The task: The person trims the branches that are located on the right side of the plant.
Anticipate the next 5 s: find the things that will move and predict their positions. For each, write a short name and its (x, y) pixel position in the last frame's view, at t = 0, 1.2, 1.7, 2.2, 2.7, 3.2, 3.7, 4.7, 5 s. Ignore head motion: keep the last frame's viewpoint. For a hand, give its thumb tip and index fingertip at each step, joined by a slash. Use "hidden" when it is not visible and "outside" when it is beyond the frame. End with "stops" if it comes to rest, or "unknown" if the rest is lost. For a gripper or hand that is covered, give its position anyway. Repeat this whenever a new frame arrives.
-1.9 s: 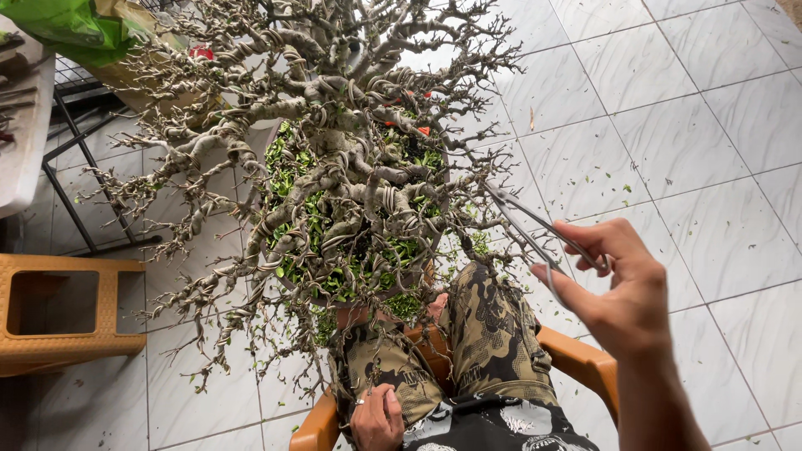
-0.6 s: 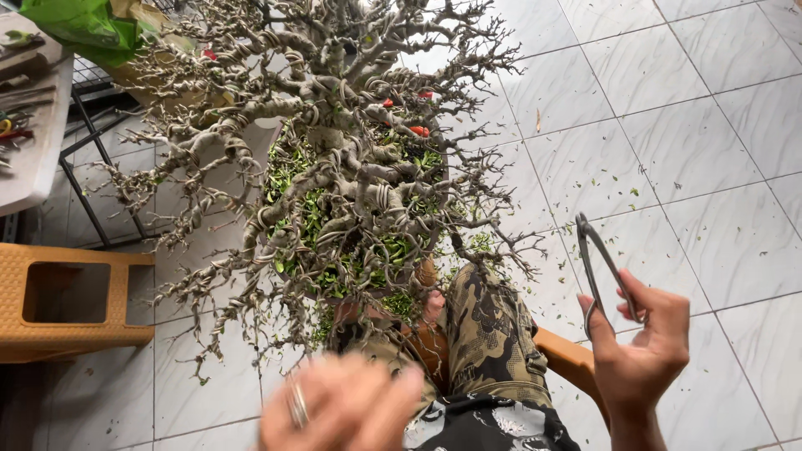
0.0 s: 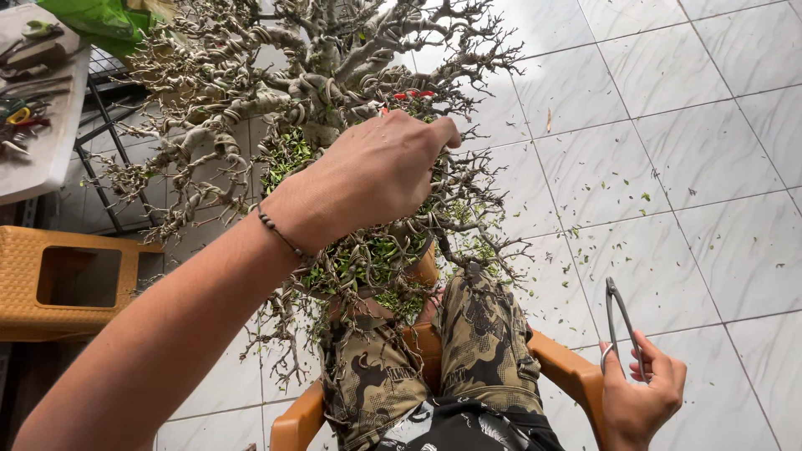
steel bonsai cutters: (622, 328) (620, 325) (620, 324) (620, 325) (620, 323) (620, 322) (621, 324) (576, 189) (434, 180)
left hand: (410, 163)/(442, 153) (407, 146)/(450, 143) (403, 146)/(431, 154) (395, 146)/(421, 168) (386, 165)/(432, 153) (392, 174)/(449, 152) (409, 155)/(431, 134) (396, 409)/(388, 424) (369, 386)/(373, 401)
right hand: (609, 344)/(641, 330) (605, 340)/(638, 328) (605, 339)/(638, 329) (606, 339)/(637, 328) (606, 338)/(637, 327) (605, 338)/(636, 327) (607, 338)/(639, 328) (595, 224)/(600, 149) (472, 225)/(442, 145)

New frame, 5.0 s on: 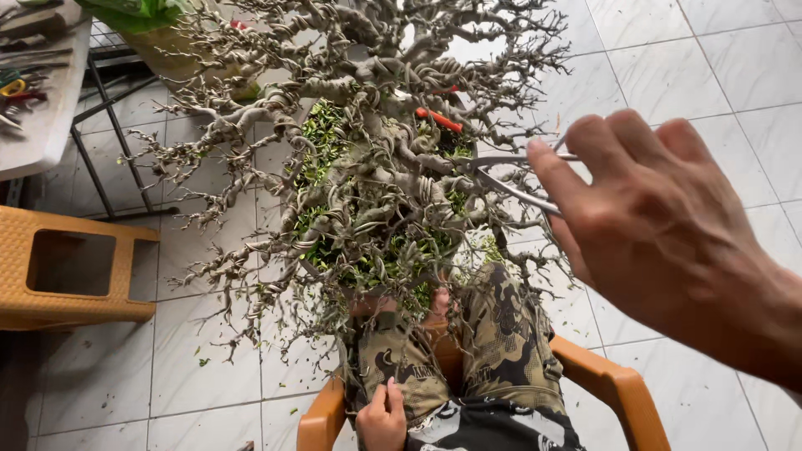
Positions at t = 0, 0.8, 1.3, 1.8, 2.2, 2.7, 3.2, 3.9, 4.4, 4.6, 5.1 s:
steel bonsai cutters: (526, 175) (543, 131) (510, 161) (492, 153) (495, 165) (483, 148) (699, 243) (560, 184) (550, 182) (550, 179) (596, 201)
left hand: (393, 385)/(396, 401) (393, 388)/(395, 412) (392, 388)/(394, 412) (391, 387)/(394, 411) (390, 388)/(394, 407) (393, 386)/(394, 409) (367, 368)/(389, 355) (450, 160)/(451, 171) (448, 151)/(463, 158) (453, 147)/(467, 160) (425, 173)/(458, 185)
right hand: (562, 224)/(543, 140) (581, 146)/(574, 116) (536, 141)/(557, 165) (526, 135)/(573, 172) (504, 190)/(540, 201) (556, 101)/(577, 153) (720, 287)/(746, 218) (564, 208)/(578, 161) (562, 210)/(571, 157) (557, 204)/(570, 156) (615, 224)/(629, 197)

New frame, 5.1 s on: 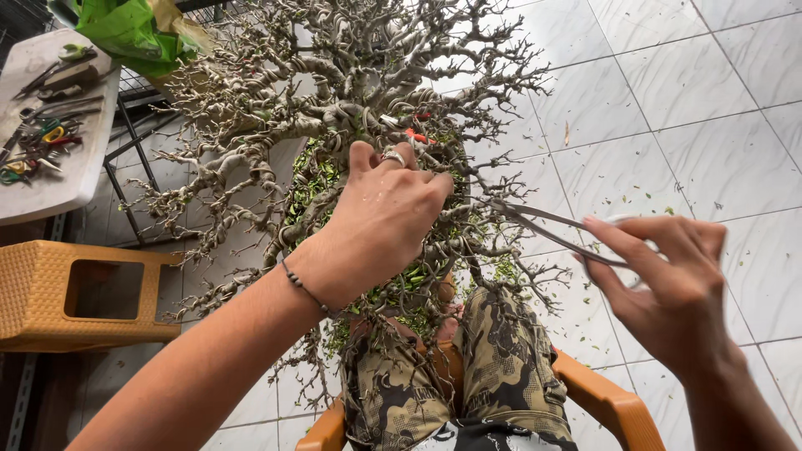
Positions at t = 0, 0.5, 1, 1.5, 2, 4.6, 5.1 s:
steel bonsai cutters: (561, 229) (690, 354) (664, 363) (663, 366) (663, 364) (658, 363) (618, 372)
left hand: (389, 210)/(422, 220) (426, 197)/(438, 193) (417, 214)/(456, 194) (476, 182)/(457, 214) (488, 162)/(479, 183) unknown
right hand: (583, 251)/(591, 225) (684, 373)/(714, 359) (659, 383)/(682, 372) (658, 387)/(681, 375) (660, 385)/(682, 372) (654, 380)/(678, 369) (617, 387)/(634, 375)

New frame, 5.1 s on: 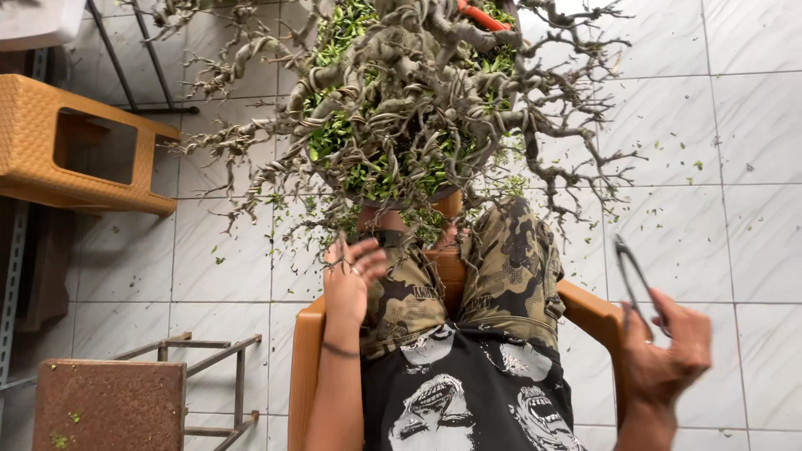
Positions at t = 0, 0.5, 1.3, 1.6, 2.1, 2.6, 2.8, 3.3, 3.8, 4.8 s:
steel bonsai cutters: (638, 286) (585, 288) (515, 306) (509, 299) (511, 296) (520, 299) (511, 296) (512, 288) (512, 291) (553, 299)
left hand: (358, 257)/(345, 231) (361, 195)/(350, 192) (464, 273)/(464, 242) (469, 266)/(469, 243) (471, 263)/(471, 242) (471, 262)/(470, 235) (470, 260)/(470, 235) (473, 261)/(470, 236) (473, 259)/(471, 233) (501, 272)/(504, 244)
right hand: (632, 300)/(655, 289) (584, 313)/(608, 291) (518, 340)/(510, 304) (513, 332)/(507, 296) (512, 328)/(509, 286) (519, 331)/(512, 294) (509, 326)/(502, 292) (512, 324)/(513, 283) (512, 321)/(509, 286) (568, 332)/(585, 291)

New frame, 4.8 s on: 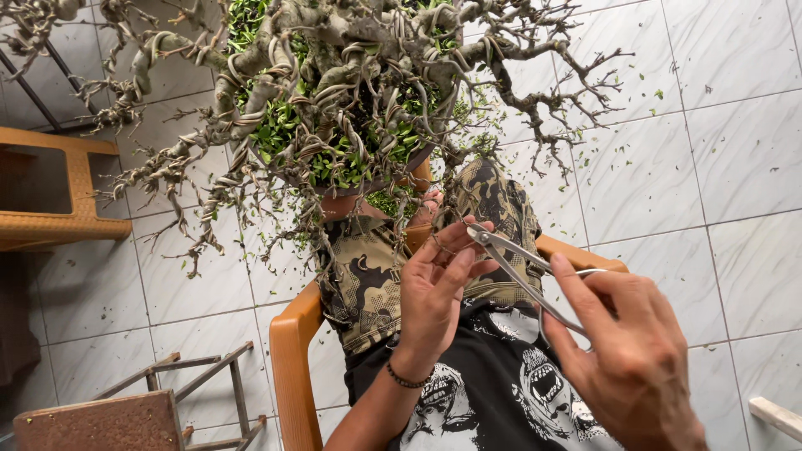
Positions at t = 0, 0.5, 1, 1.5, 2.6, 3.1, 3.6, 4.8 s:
steel bonsai cutters: (529, 273) (521, 269) (557, 272) (516, 254) (527, 268) (522, 267) (514, 281) (522, 285)
left hand: (471, 253)/(471, 220) (476, 247)/(474, 220) (461, 245)/(455, 213) (440, 225)/(442, 200) (422, 216)/(437, 202) (448, 225)/(443, 208) (436, 215)/(429, 204) (419, 228)/(448, 211)
right hand: (549, 305)/(560, 261) (555, 298)/(551, 267) (571, 307)/(584, 254) (536, 285)/(549, 241) (537, 308)/(559, 252) (532, 309)/(549, 255) (524, 329)/(528, 274) (531, 335)/(527, 276)

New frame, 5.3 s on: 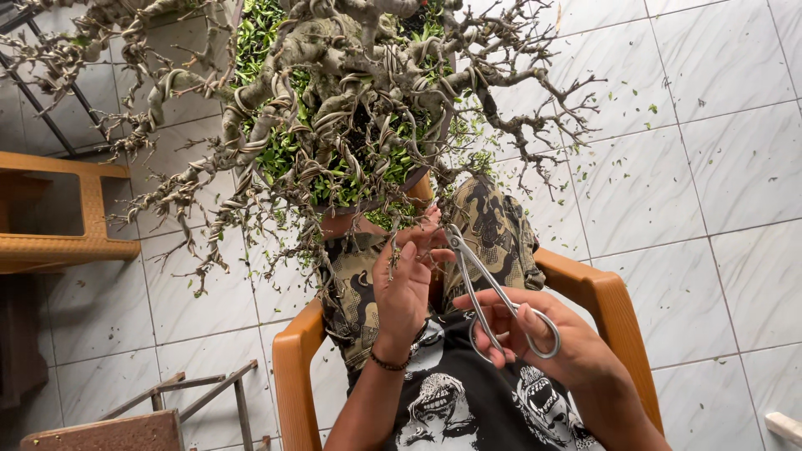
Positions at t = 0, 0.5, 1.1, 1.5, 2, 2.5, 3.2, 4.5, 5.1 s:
steel bonsai cutters: (489, 291) (490, 285) (460, 275) (494, 280) (514, 250) (505, 244) (440, 277) (489, 225) (503, 230)
left hand: (411, 244)/(427, 233) (420, 251)/(437, 234) (405, 264)/(401, 232) (432, 269)/(440, 222) (426, 291)/(433, 265) (404, 277)/(416, 270) (399, 248)/(409, 215) (436, 229)/(405, 231) (416, 231)/(385, 193)
right hand: (519, 307)/(457, 306) (491, 314)/(473, 277) (459, 309)/(466, 248) (500, 321)/(508, 272) (511, 284)/(536, 235) (512, 269)/(530, 222) (436, 303)/(433, 257) (500, 249)/(516, 210) (511, 262)/(529, 217)

